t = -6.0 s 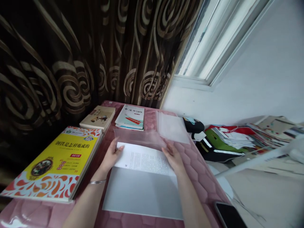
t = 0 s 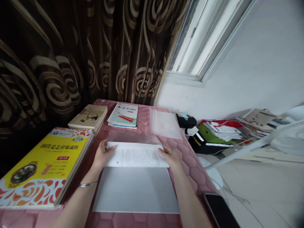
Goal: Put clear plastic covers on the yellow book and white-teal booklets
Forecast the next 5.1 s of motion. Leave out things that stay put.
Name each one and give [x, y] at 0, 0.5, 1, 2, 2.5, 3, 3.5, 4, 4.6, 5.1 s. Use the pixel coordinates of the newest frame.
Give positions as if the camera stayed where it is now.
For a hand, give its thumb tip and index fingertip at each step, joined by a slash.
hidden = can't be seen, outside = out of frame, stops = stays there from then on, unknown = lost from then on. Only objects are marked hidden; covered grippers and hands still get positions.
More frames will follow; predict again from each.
clear plastic book cover: [135, 139] [136, 137] [136, 134] [136, 132] [136, 132] [137, 131] stops
left hand: [116, 146]/[109, 141] [115, 145]/[110, 141] [114, 145]/[111, 145] stops
right hand: [159, 149]/[158, 147] [161, 145]/[161, 151] [163, 143]/[162, 148] [162, 144]/[161, 148] [162, 144]/[162, 147] [162, 146]/[162, 151] stops

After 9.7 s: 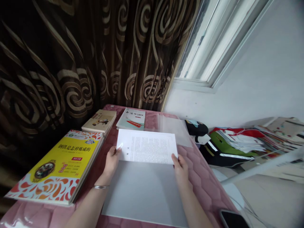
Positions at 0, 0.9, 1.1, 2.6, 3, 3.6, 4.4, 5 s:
open white booklet: [146, 169] [146, 168] [146, 168] [145, 166] [145, 166] [143, 173] [138, 183] [138, 183]
clear plastic book cover: [146, 141] [147, 141] [147, 142] [146, 142] [145, 145] [144, 150] [140, 156] [139, 155]
left hand: [122, 148]/[119, 152] [122, 148]/[121, 149] [122, 148]/[120, 150] [122, 147]/[120, 146] [146, 209]/[146, 191] outside/[140, 224] [114, 156]/[110, 151] [114, 156]/[111, 152]

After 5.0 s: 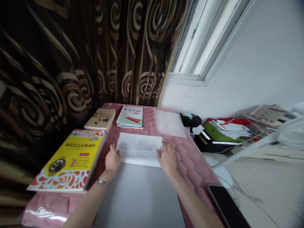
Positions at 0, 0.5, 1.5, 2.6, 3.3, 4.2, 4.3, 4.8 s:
left hand: [117, 150]/[114, 147] [115, 151]/[114, 146] [124, 153]/[121, 146] [136, 142]/[133, 134] [124, 137]/[119, 132] [133, 143]/[132, 134] [132, 142]/[132, 135] [136, 141]/[132, 134]
right hand: [158, 149]/[161, 142] [140, 158]/[141, 150] [154, 158]/[156, 150] [136, 139]/[140, 135] [153, 141]/[156, 136] [133, 141]/[136, 135] [129, 141]/[132, 136] [152, 142]/[156, 137]

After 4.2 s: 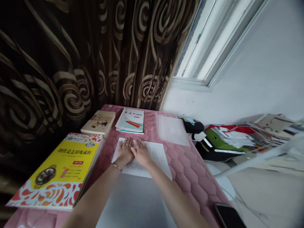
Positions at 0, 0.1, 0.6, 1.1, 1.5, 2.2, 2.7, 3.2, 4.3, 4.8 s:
left hand: [133, 150]/[132, 140] [132, 149]/[132, 140] [136, 148]/[132, 139] [133, 147]/[131, 139] [126, 158]/[124, 150] [125, 166]/[124, 157] [125, 166]/[123, 159] [125, 166]/[123, 161] stops
right hand: [133, 148]/[136, 141] [129, 148]/[132, 142] [153, 149]/[157, 144] [153, 150]/[157, 144] [153, 151]/[157, 145] [119, 143]/[126, 141] [118, 145]/[124, 141] [117, 149]/[123, 143] [116, 149]/[121, 141] [119, 140]/[121, 137]

